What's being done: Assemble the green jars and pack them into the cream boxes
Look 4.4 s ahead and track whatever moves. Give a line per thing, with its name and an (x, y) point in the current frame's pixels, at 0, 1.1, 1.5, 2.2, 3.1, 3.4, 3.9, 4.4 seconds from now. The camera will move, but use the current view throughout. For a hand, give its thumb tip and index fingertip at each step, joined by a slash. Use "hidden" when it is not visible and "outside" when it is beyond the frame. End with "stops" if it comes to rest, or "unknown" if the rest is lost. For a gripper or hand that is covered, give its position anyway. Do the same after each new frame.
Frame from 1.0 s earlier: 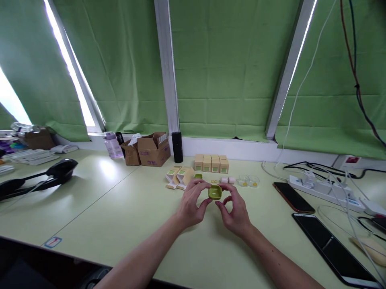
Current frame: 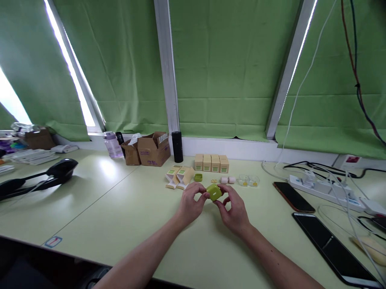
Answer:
green jar base: (214, 192) (215, 193) (215, 193) (209, 187) (205, 183) (205, 183) (205, 183) (207, 186)
small yellow loop: (216, 181) (216, 181) (216, 181) (216, 181) hidden hidden (217, 193) (220, 187)
left hand: (209, 192)/(205, 197) (206, 191)/(208, 194) (209, 200)/(214, 184) (209, 195)/(209, 181) (204, 188)/(206, 177) (204, 188)/(206, 177) (205, 189)/(205, 176) (208, 193)/(205, 180)
right hand: (217, 200)/(217, 187) (217, 197)/(219, 189) (217, 196)/(220, 186) (221, 192)/(220, 191) (222, 189)/(214, 185) (222, 191)/(218, 191) (222, 192)/(215, 193) (220, 187)/(219, 188)

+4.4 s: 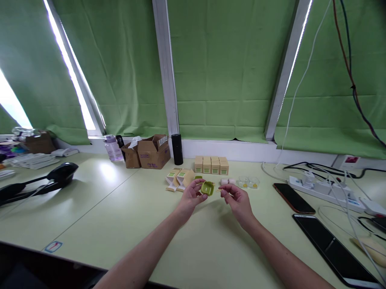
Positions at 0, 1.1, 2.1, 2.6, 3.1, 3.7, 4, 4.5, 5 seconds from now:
green jar base: (207, 189) (210, 192) (212, 197) (213, 197) (213, 198) (212, 194) stops
small yellow loop: (220, 189) (219, 191) (215, 197) hidden hidden hidden hidden hidden (208, 195)
left hand: (208, 196)/(205, 182) (212, 202)/(207, 186) (214, 206)/(212, 191) (214, 207)/(213, 191) (215, 208)/(214, 192) (212, 202)/(210, 188) (212, 202)/(210, 186) (208, 195)/(208, 197) (208, 195)/(208, 199)
right hand: (220, 189)/(219, 190) (220, 193)/(220, 191) (219, 196)/(216, 197) (219, 197)/(216, 199) (218, 198)/(215, 201) (219, 202)/(215, 186) (220, 200)/(215, 185) (221, 201)/(215, 188) (220, 201)/(215, 189)

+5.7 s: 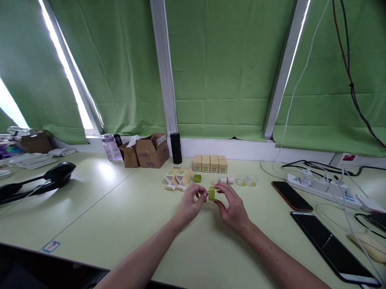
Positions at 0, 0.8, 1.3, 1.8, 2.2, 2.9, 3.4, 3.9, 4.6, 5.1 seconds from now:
left hand: (206, 193)/(206, 198) (205, 193)/(205, 198) (203, 191)/(203, 196) (205, 197)/(206, 184) (209, 199)/(211, 186) (208, 198)/(211, 187) (208, 198)/(211, 187) (209, 198)/(210, 185) (206, 201)/(213, 187) (208, 201)/(215, 190)
right hand: (218, 199)/(213, 188) (219, 198)/(214, 187) (220, 198)/(215, 186) (221, 198)/(216, 184) (219, 200)/(212, 192) (218, 200)/(209, 192) (218, 199)/(210, 193) (218, 199)/(210, 191) (222, 186)/(216, 193) (219, 188)/(216, 198)

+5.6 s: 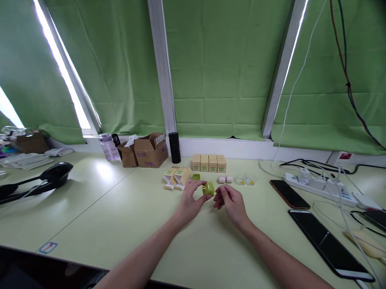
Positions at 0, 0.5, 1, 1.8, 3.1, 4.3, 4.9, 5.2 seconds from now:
green jar base: (208, 189) (201, 183) (200, 183) (200, 184) (202, 186) (206, 192) stops
small yellow loop: (204, 188) hidden hidden hidden (196, 186) (200, 191) stops
white cylindrical insert: (229, 180) (229, 180) (228, 178) (222, 179) (216, 186) (213, 191) stops
left hand: (209, 195)/(206, 184) (199, 186)/(201, 181) (199, 188)/(200, 175) (202, 191)/(198, 178) (205, 195)/(201, 180) (209, 200)/(208, 187) stops
right hand: (221, 186)/(217, 194) (231, 185)/(229, 180) (234, 183)/(228, 177) (222, 177)/(220, 177) (216, 187)/(215, 184) (210, 190)/(211, 191) (212, 188)/(210, 191) (212, 188)/(210, 190)

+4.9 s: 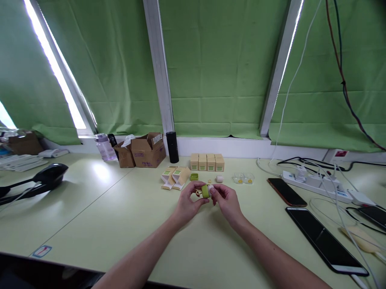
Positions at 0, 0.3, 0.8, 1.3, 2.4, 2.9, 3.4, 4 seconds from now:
left hand: (209, 200)/(205, 187) (209, 200)/(205, 188) (208, 194)/(205, 181) (203, 188)/(206, 186) (206, 192)/(209, 182) (205, 189)/(206, 183) (206, 191)/(207, 183) (208, 192)/(208, 184)
right hand: (210, 187)/(208, 190) (210, 187)/(208, 189) (212, 186)/(209, 191) (208, 198)/(204, 186) stops

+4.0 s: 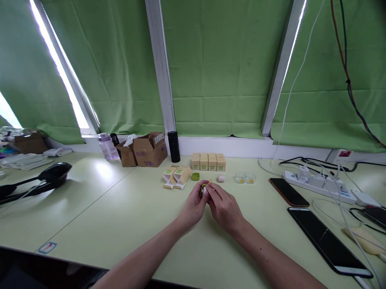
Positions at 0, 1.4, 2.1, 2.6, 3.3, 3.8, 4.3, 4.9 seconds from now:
green jar base: (203, 189) (205, 189) (210, 185) (208, 189) (203, 183) (195, 178) stops
white cylindrical insert: (205, 191) (207, 189) (214, 184) (211, 185) (206, 187) (199, 181) stops
clear jar cover with yellow piece: (239, 178) (239, 178) (239, 178) (239, 178) (239, 178) (239, 177) (223, 187) (220, 191)
left hand: (210, 191)/(209, 183) (206, 187)/(207, 180) (203, 196)/(207, 180) (206, 195)/(208, 182) (202, 183)/(206, 187) (193, 178)/(197, 184) stops
right hand: (211, 195)/(203, 185) (211, 195)/(208, 185) (215, 184)/(213, 183) (217, 183)/(213, 193) (217, 184)/(215, 192) (235, 186)/(233, 182) (223, 190)/(218, 189) (224, 197)/(222, 188)

